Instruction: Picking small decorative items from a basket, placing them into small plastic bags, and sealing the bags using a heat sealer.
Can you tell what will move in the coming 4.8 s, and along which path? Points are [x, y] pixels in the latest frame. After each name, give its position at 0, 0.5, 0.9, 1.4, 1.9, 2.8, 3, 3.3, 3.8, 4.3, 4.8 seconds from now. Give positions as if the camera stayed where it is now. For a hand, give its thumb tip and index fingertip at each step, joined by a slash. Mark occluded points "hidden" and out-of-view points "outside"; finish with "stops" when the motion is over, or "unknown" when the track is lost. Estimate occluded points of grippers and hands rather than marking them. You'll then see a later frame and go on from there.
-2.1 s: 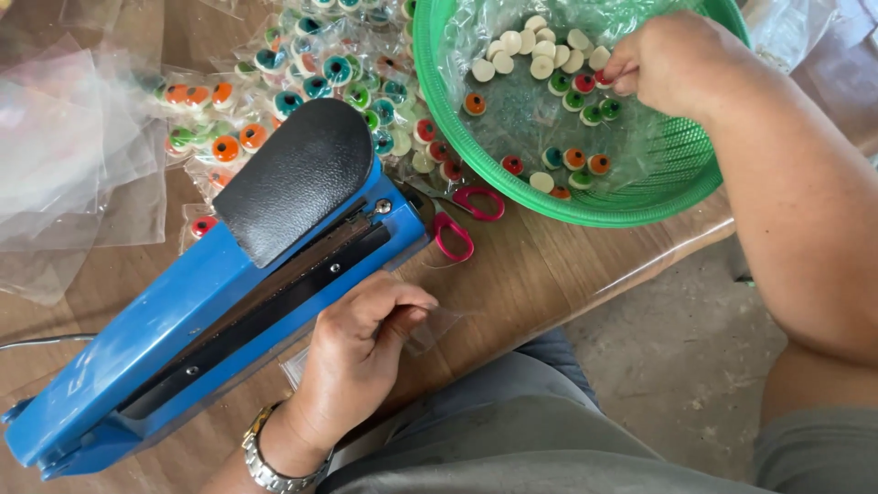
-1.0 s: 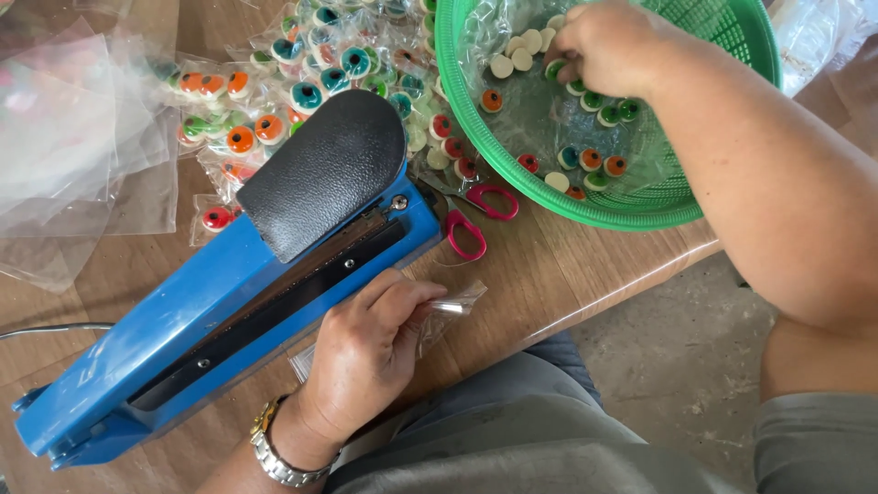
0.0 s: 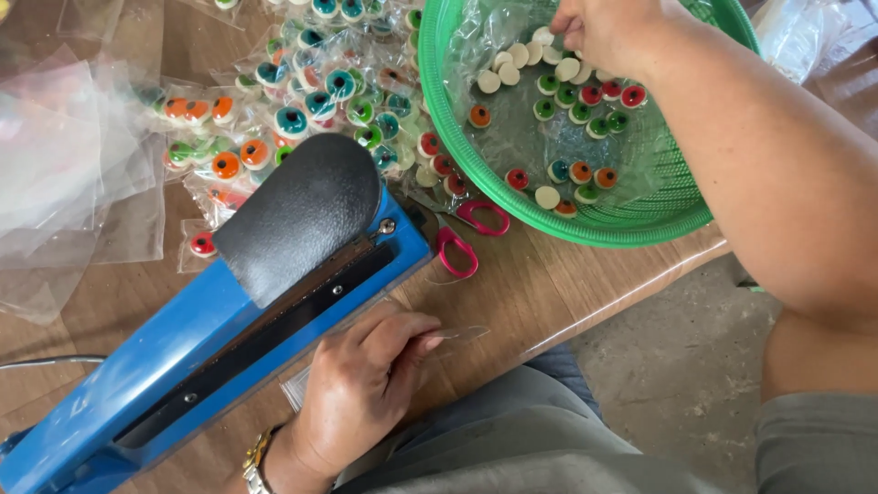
teal eyeball candy: hidden [552, 81] [565, 129] [546, 150] stops
right hand: [562, 41]/[547, 34] [571, 70]/[555, 70] [593, 113]/[561, 129] [574, 122]/[552, 133] [526, 76]/[518, 65] [553, 107]/[532, 120] [542, 109]/[522, 119] [546, 101]/[520, 115] [507, 86]/[505, 68] [533, 69]/[514, 71] [548, 85]/[530, 96]

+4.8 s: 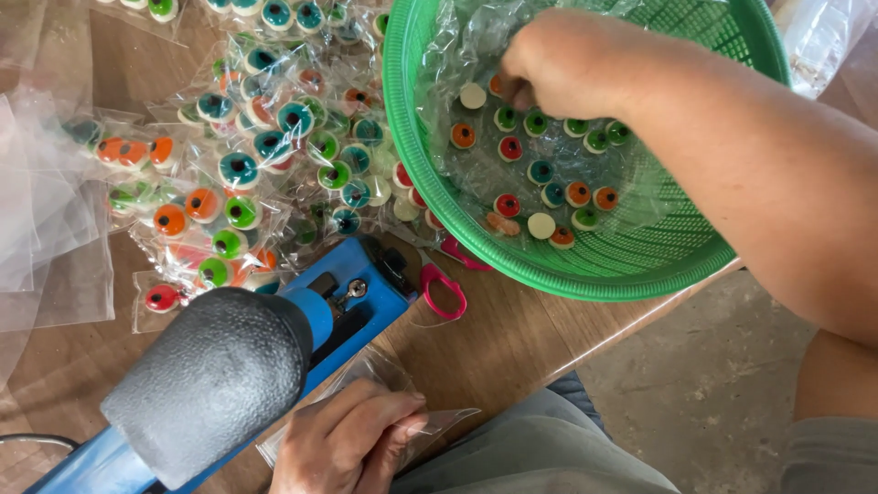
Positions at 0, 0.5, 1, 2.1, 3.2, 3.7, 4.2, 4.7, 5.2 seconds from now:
red eyeball candy: hidden hidden hidden hidden hidden [579, 82] [587, 102] [622, 105] [645, 153]
right hand: [539, 96]/[519, 107] [477, 115]/[482, 92] [549, 78]/[511, 55] [546, 65]/[520, 41] [564, 152]/[548, 150] [590, 59]/[567, 40] [592, 94]/[575, 87] [621, 104]/[606, 93] [649, 145]/[632, 139]

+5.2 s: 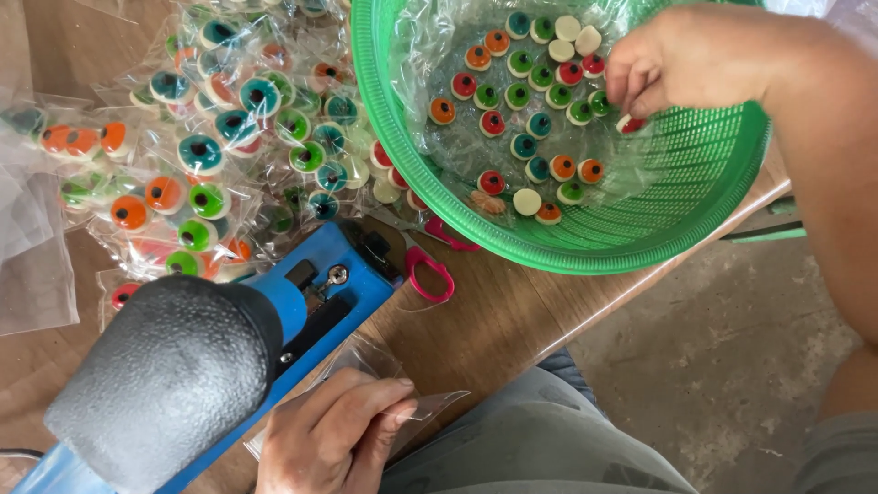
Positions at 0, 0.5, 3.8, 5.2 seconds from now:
red eyeball candy: [631, 123] [610, 134] stops
right hand: [636, 115]/[618, 110] [575, 55]/[566, 48] [590, 42]/[579, 29] [527, 51]/[512, 46]

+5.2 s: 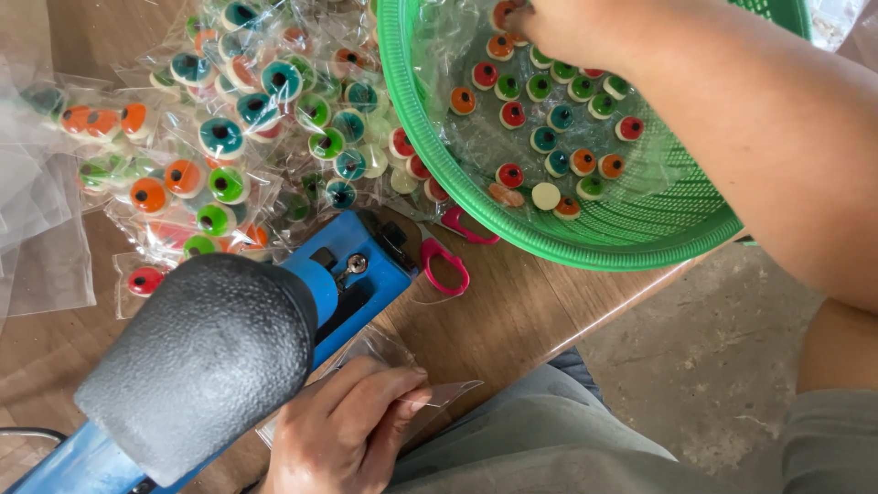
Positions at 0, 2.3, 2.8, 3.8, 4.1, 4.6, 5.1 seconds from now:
small clear plastic bag: [443, 397] [424, 405] [432, 427] [435, 463] [457, 453] [427, 441] [408, 441]
red eyeball candy: [630, 129] [630, 129] [630, 129] [630, 129] [630, 129] [612, 123] [443, 356]
left hand: [423, 394]/[420, 374] [419, 401]/[419, 390] [423, 415]/[418, 407] [429, 432]/[438, 414] [434, 441]/[439, 448] [427, 420]/[415, 403] [397, 431]/[416, 375]
right hand: [546, 41]/[530, 36] [575, 37]/[566, 20] outside outside/[818, 476] [660, 122]/[641, 109] [594, 161]/[607, 114] [448, 382]/[433, 354]

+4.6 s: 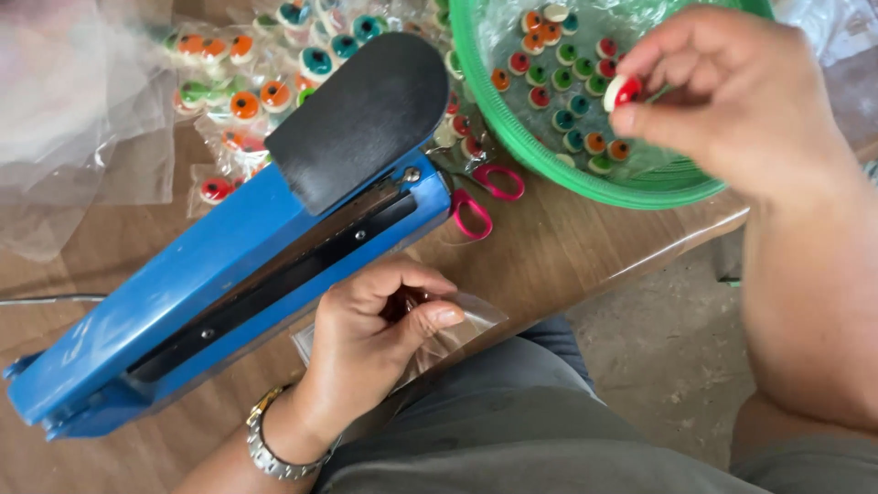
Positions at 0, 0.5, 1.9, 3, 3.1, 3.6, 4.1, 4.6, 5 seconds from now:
small clear plastic bag: [456, 327] [444, 315] [450, 325] [443, 312] [443, 310] [435, 326] [435, 326] [428, 307] [424, 357]
red eyeball candy: [623, 92] [476, 253] [471, 286] [448, 293] [446, 290] [475, 252] [458, 280] [437, 276] [426, 290]
left hand: [457, 308]/[448, 296] [439, 297]/[452, 267] [462, 307]/[465, 261] [464, 311]/[452, 269] [461, 309]/[451, 267] [437, 284]/[438, 287] [441, 288]/[445, 256] [450, 294]/[448, 274] [450, 301]/[430, 282]
right hand: [608, 119]/[620, 80] [483, 264]/[475, 234] [481, 288]/[475, 278] [461, 301]/[458, 282] [458, 296]/[458, 280] [494, 259]/[501, 232] [467, 274]/[461, 263] [449, 279]/[448, 269] [440, 325]/[439, 289]

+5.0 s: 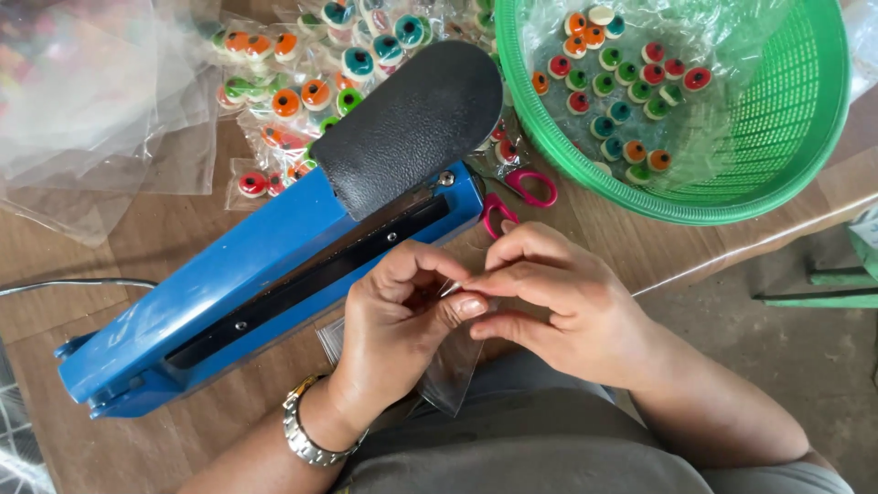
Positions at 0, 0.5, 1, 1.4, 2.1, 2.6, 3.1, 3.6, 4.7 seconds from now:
small clear plastic bag: [454, 357] [469, 330] [461, 328] [468, 332] [465, 314] [475, 298] [468, 312] [468, 309] [466, 335]
red eyeball candy: [460, 290] [473, 297] [472, 286] [471, 278] [457, 285] [474, 278] [472, 288] [468, 283] [468, 318]
left hand: [482, 302]/[463, 282] [485, 311]/[477, 258] [469, 292]/[456, 229] [481, 305]/[478, 263] [472, 296]/[458, 233] [488, 298]/[486, 274] [494, 313]/[475, 306] [485, 310]/[495, 275] [458, 299]/[464, 274]
right hand: [471, 325]/[473, 290] [495, 296]/[479, 281] [462, 301]/[461, 281] [478, 283]/[474, 269] [478, 281]/[474, 281] [489, 284]/[491, 276] [477, 291]/[484, 276] [487, 283]/[478, 272] [562, 105]/[590, 101]

